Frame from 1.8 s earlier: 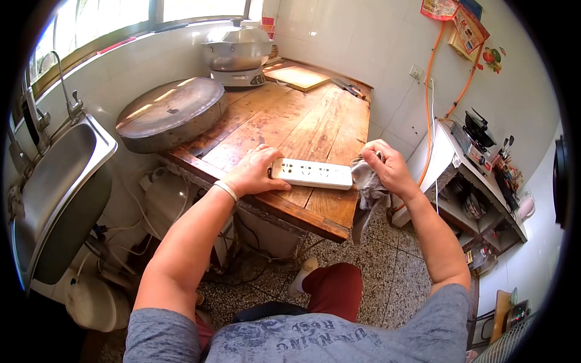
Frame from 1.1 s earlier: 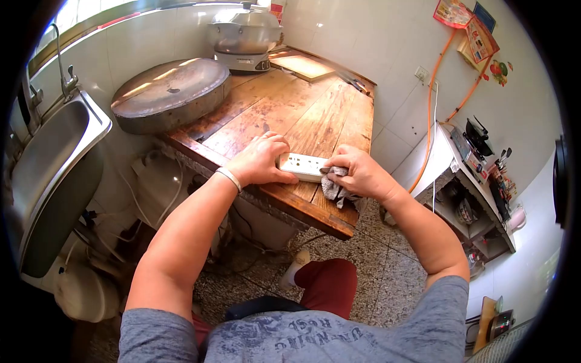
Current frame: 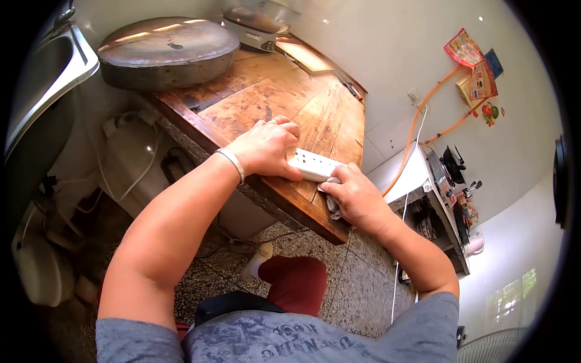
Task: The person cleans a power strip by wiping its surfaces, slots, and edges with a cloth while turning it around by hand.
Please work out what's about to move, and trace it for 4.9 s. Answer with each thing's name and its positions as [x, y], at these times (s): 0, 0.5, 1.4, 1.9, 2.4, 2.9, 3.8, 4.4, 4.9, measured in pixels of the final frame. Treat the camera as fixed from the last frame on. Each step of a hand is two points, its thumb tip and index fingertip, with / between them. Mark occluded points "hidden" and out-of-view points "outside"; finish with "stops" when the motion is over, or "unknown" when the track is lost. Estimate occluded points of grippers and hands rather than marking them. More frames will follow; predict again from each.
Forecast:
white power strip: [319, 167] [316, 167] [314, 165] [316, 165] [321, 166] [318, 165] [317, 165] [308, 163] [300, 160]
gray cleaning cloth: [333, 201] [333, 187] [329, 195] [330, 186] [356, 205] [345, 190] [336, 195] [326, 189] [315, 189]
right hand: [337, 197]/[325, 187] [339, 177]/[331, 164] [330, 188]/[326, 169] [332, 171]/[327, 156] [365, 191]/[356, 174] [349, 173]/[340, 161] [336, 181]/[328, 168] [327, 177]/[314, 162] [317, 174]/[310, 162]

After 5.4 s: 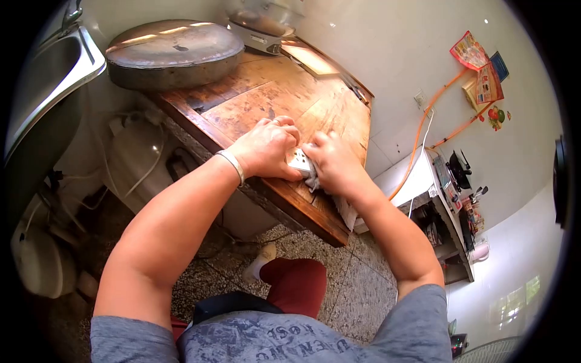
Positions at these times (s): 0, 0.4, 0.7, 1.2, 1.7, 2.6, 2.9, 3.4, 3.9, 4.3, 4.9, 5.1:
white power strip: [300, 162] [306, 162] [299, 161] [306, 160] [293, 161] [317, 165] [317, 166] [323, 168] [323, 167] [315, 166] [319, 164] [312, 160]
gray cleaning cloth: [313, 179] [314, 199] [309, 180] [313, 191] [304, 181] [349, 191] [333, 194] [353, 199] [366, 204] [332, 192] [349, 186] [362, 186]
right hand: [318, 164]/[305, 152] [316, 182]/[310, 168] [313, 173]/[311, 157] [316, 176]/[317, 168] [314, 161]/[307, 158] [343, 167]/[336, 164] [339, 181]/[337, 169] [354, 192]/[354, 178] [373, 174]/[372, 166] [332, 179]/[332, 167] [352, 165]/[347, 162] [327, 156]/[323, 151]

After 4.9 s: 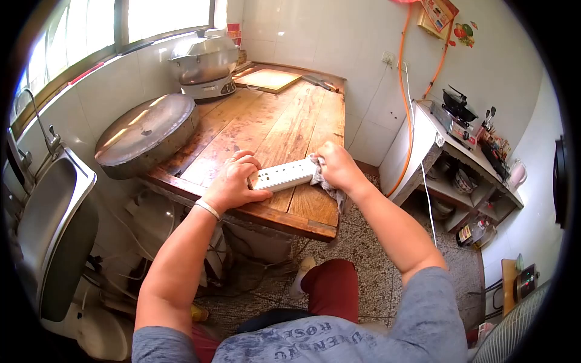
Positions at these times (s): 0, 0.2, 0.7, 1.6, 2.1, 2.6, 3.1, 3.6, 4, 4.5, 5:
white power strip: [282, 175] [276, 175] [284, 174] [279, 192] [270, 190] [271, 188] [262, 191] [265, 190] [272, 188] [261, 192] [285, 178]
gray cleaning cloth: [325, 181] [337, 174] [320, 172] [305, 174] [306, 183] [320, 195] [290, 198] [300, 199] [318, 194] [326, 194] [321, 203]
left hand: [266, 194]/[256, 176] [264, 192]/[254, 175] [271, 188]/[256, 185] [254, 220]/[254, 199] [248, 205]/[241, 187] stops
right hand: [319, 161]/[314, 160] [292, 164]/[286, 161] [319, 159]/[320, 152] [300, 160]/[299, 158] [302, 172]/[294, 167] [311, 172]/[298, 166] [288, 183]/[280, 179] [293, 180]/[281, 178] [303, 172]/[296, 171] [286, 185]/[275, 178] [278, 199]/[267, 185]

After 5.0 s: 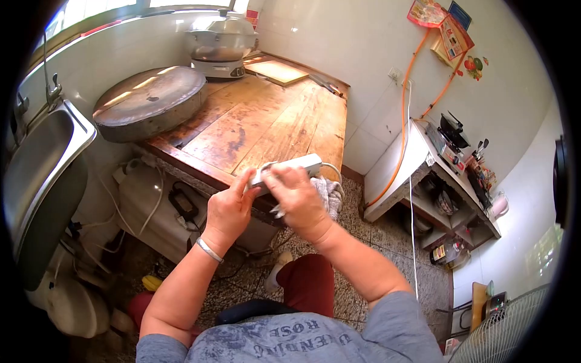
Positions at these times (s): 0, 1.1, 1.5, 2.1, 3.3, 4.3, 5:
white power strip: [294, 167] [273, 174] [290, 166] [300, 163] [289, 170] [296, 178] [299, 186]
gray cleaning cloth: [327, 195] [302, 188] [316, 197] [329, 198] [329, 204] [339, 188] [341, 206]
left hand: [255, 187]/[252, 170] [243, 186]/[241, 186] [245, 186]/[244, 180] [250, 182]/[248, 186] [256, 184]/[254, 185] [254, 195]/[259, 190] [273, 203]/[265, 189]
right hand: [285, 185]/[277, 170] [303, 171]/[299, 159] [263, 185]/[255, 170] [280, 188]/[277, 166] [326, 166]/[322, 153] [339, 166]/[335, 153] [334, 184]/[331, 173]

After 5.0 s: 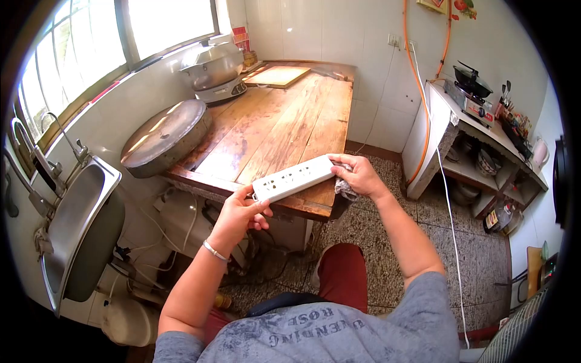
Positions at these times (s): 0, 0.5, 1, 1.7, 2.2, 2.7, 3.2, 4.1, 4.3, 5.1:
white power strip: [293, 179] [291, 177] [288, 182] [288, 181] [287, 180] [286, 182] [277, 183] [287, 181] [298, 178] [301, 175]
gray cleaning cloth: [344, 190] [342, 196] [341, 195] [358, 166] [335, 186] [334, 189] [336, 192] [320, 172] [333, 178] [339, 193]
left hand: [265, 199]/[263, 188] [258, 202]/[251, 175] [246, 199]/[246, 191] [248, 194]/[247, 191] [251, 195]/[253, 180] [251, 184]/[263, 177] [256, 185]/[267, 179] [266, 177]/[273, 176] [280, 173]/[287, 171] [289, 175]/[294, 174]
right hand: [330, 169]/[328, 159] [330, 177]/[325, 154] [330, 176]/[320, 154] [347, 139]/[344, 136] [332, 167]/[317, 158] [331, 170]/[315, 159] [301, 184]/[285, 171] [317, 152]/[306, 146] [333, 153]/[321, 148] [319, 159]/[325, 158]

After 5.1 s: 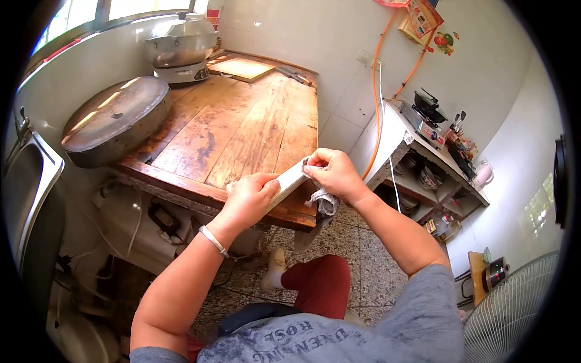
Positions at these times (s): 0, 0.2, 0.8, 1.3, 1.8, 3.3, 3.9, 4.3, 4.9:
gray cleaning cloth: [323, 203] [324, 193] [325, 190] [324, 191] [328, 190] [319, 230] [324, 217] [323, 202] [326, 201]
right hand: [305, 166]/[310, 166] [308, 159]/[313, 161] [307, 157]/[311, 160] [300, 159]/[304, 161] [314, 157]/[319, 160] [294, 186]/[300, 184] [295, 181]/[301, 180] [296, 172]/[299, 172] [296, 170]/[300, 170]

